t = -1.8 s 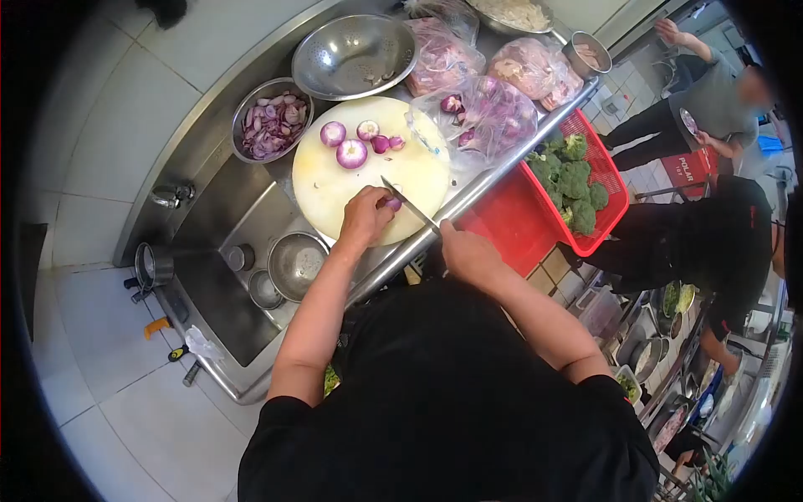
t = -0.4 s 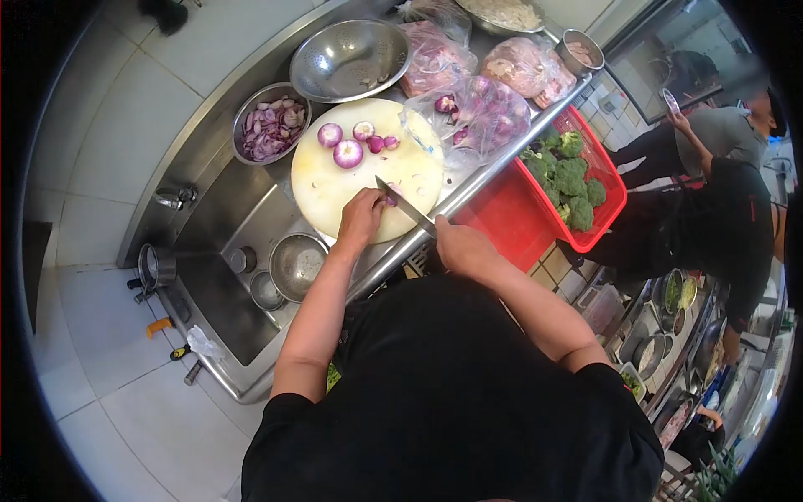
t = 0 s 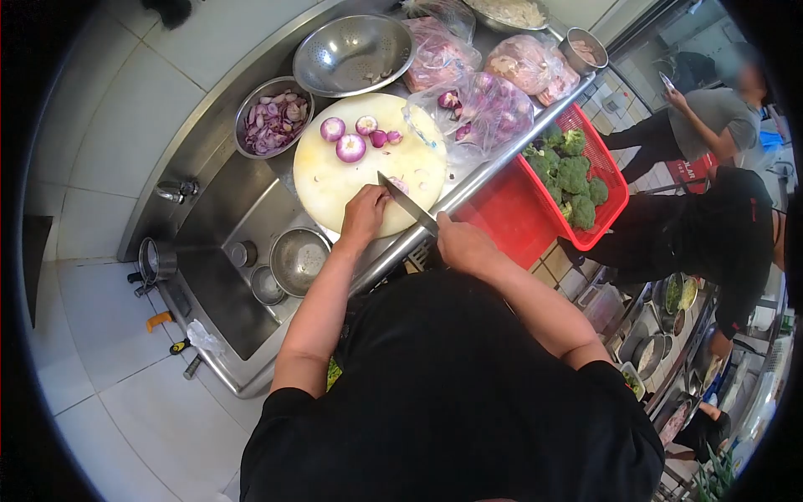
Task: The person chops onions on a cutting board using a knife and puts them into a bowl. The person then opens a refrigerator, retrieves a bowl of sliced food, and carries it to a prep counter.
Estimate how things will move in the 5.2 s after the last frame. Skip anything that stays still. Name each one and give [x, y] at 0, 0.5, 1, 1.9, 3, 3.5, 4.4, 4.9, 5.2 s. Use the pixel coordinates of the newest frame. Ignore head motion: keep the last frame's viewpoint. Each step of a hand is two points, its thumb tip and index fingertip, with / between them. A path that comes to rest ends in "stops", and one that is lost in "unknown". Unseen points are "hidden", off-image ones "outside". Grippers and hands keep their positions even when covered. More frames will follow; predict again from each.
small peeled red onion: [378, 138] [378, 138] [378, 138] [385, 197] [387, 197] [385, 199] [380, 202] hidden hidden
left hand: [389, 199]/[388, 192] [388, 196]/[389, 191] [371, 154]/[372, 141] [386, 208]/[387, 193] [386, 204]/[383, 193] [385, 203]/[384, 194] [383, 205]/[382, 200] [372, 146]/[371, 139] [400, 139]/[400, 128]

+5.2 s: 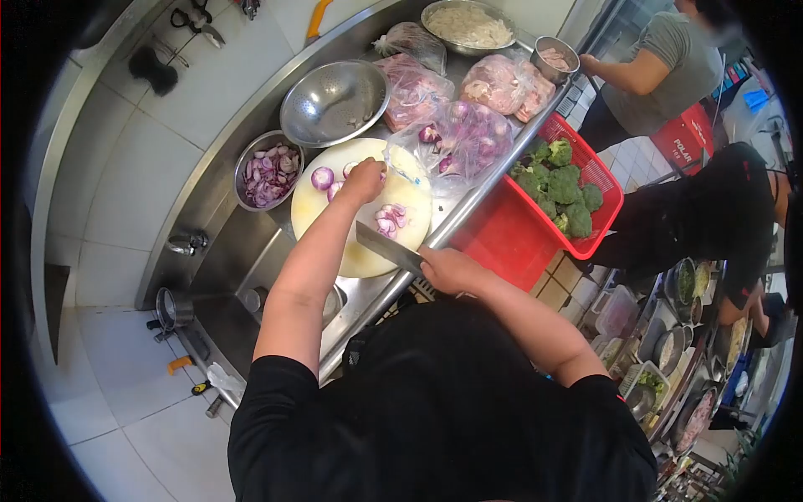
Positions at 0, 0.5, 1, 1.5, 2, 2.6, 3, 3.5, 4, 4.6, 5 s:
steel cleaver knife: [393, 251] [400, 234] [389, 235] [391, 236] [390, 241] [387, 243] [390, 240] [393, 253] [395, 230] [382, 242] [385, 239]
small peeled red onion: [381, 172] [377, 237] [376, 238] [376, 238] [375, 239] [372, 242] [374, 241] hidden hidden hidden hidden
medium peeled red onion: [350, 169] [350, 169] [350, 169] [350, 169] [350, 169] [350, 169] [350, 169] [355, 167] [370, 239] stops
left hand: [385, 180]/[385, 170] [382, 242]/[376, 233] [379, 243]/[374, 234] [379, 243]/[375, 234] [377, 244]/[373, 235] [375, 244]/[373, 237] [375, 245]/[375, 240] [363, 177]/[355, 158] [378, 244]/[366, 231] [371, 250]/[365, 238] [375, 251]/[366, 233]

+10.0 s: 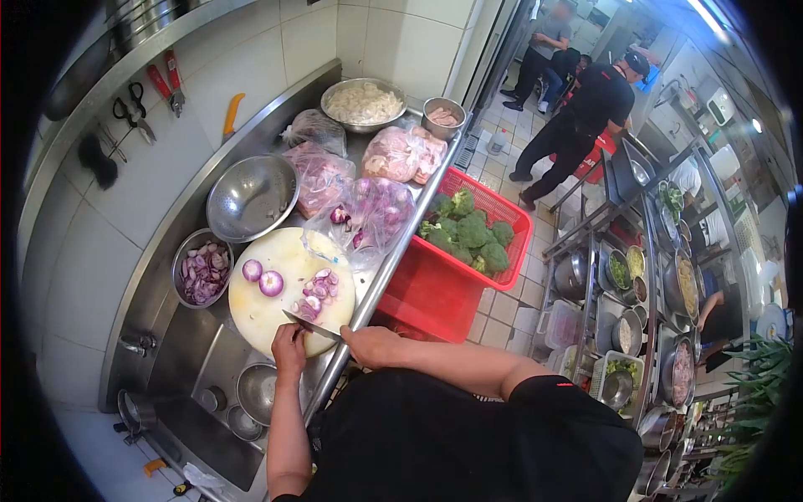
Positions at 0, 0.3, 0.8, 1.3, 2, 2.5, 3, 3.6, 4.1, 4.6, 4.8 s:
steel cleaver knife: [315, 328] [318, 328] [332, 286] [352, 281] [315, 332] [313, 320] [313, 321] stops
red onion half: [312, 304] [312, 304] hidden hidden [261, 315] [301, 328] [304, 326] [308, 325] [307, 327] [307, 327] [301, 328]
left hand: [303, 333]/[301, 328] [303, 332]/[301, 326] [287, 322]/[280, 312] [324, 302]/[312, 284] [271, 315]/[258, 307] [311, 331]/[300, 321] [310, 331]/[301, 319] [305, 333]/[301, 323] stops
right hand: [356, 345]/[354, 336] [356, 346]/[354, 336] [362, 309]/[366, 303] [377, 304]/[384, 301] [346, 336]/[347, 329] [349, 334]/[352, 328] [356, 339]/[353, 331] [358, 342]/[354, 332] [365, 346]/[356, 332] [359, 346]/[354, 336] [355, 348]/[352, 336]

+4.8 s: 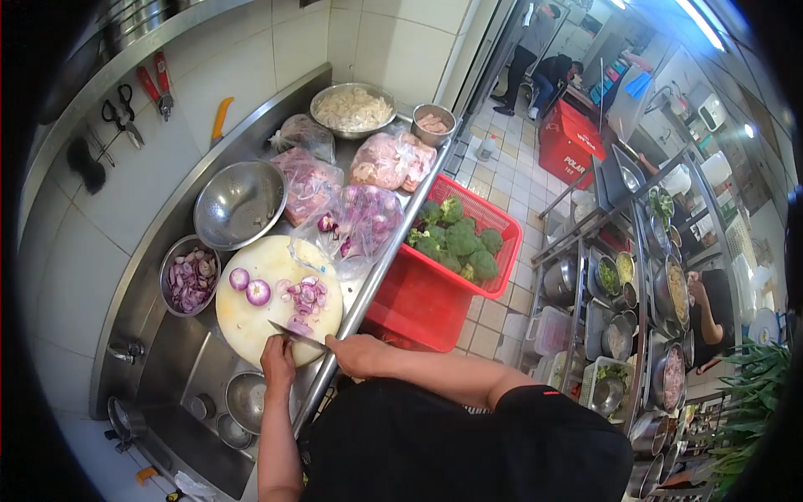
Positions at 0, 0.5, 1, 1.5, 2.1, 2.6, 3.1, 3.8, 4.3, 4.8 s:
steel cleaver knife: [302, 338] [305, 331] [327, 330] [355, 309] [349, 298] [317, 312] [310, 337] [203, 287] [285, 292] [312, 317]
large peeled red onion: [257, 292] [257, 292] [257, 292] [257, 292] [257, 292] [257, 292] [257, 292] [257, 292] [257, 292] [296, 314]
pile of chopped red onion: [305, 299] [305, 299] [306, 297] [310, 296] [322, 300] [302, 317] [289, 328] [202, 284] [191, 278] [191, 278]
left hand: [289, 341]/[288, 336] [294, 338]/[290, 331] [317, 316]/[290, 290] [304, 303]/[285, 283] [325, 306]/[315, 281] [317, 317]/[299, 293] [297, 322]/[289, 314] [190, 255]/[188, 254] [216, 283]/[214, 277] [293, 328]/[284, 307]
right hand: [343, 359]/[340, 346] [346, 348]/[344, 339] [354, 341]/[348, 325] [395, 330]/[391, 315] [373, 313]/[373, 317] [334, 331]/[336, 332] [325, 348]/[324, 350] [215, 289]/[217, 292] [308, 313]/[311, 315] [345, 341]/[348, 333]

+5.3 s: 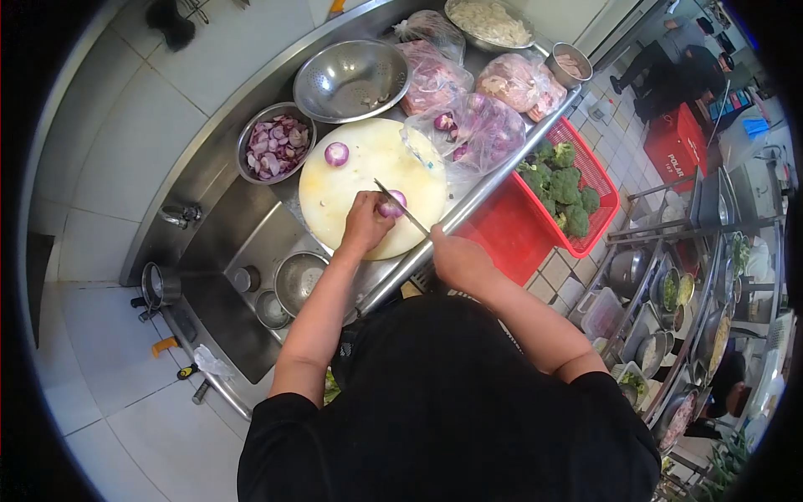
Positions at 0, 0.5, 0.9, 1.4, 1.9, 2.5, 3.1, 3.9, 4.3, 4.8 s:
steel cleaver knife: [405, 211] [406, 208] [406, 224] [403, 221] [404, 224] [401, 221] [409, 216] [394, 227] [396, 230] [390, 226]
large peeled red onion: [391, 205] [389, 210] [386, 218] [386, 227] [386, 226] [387, 224] [383, 226] stops
left hand: [393, 220]/[385, 200] [396, 221]/[385, 196] [394, 231]/[383, 205] [391, 237]/[385, 212] [390, 238]/[384, 215] [387, 232]/[383, 216] [388, 232]/[381, 216] [381, 235]/[380, 226] stops
right hand: [445, 249]/[445, 240] [436, 238]/[438, 230] [435, 251]/[437, 243] [440, 255]/[441, 249] [437, 259]/[438, 249] [436, 255]/[436, 244] [434, 248]/[436, 240] [435, 268]/[432, 253] [435, 267]/[433, 253] [430, 264]/[427, 248]

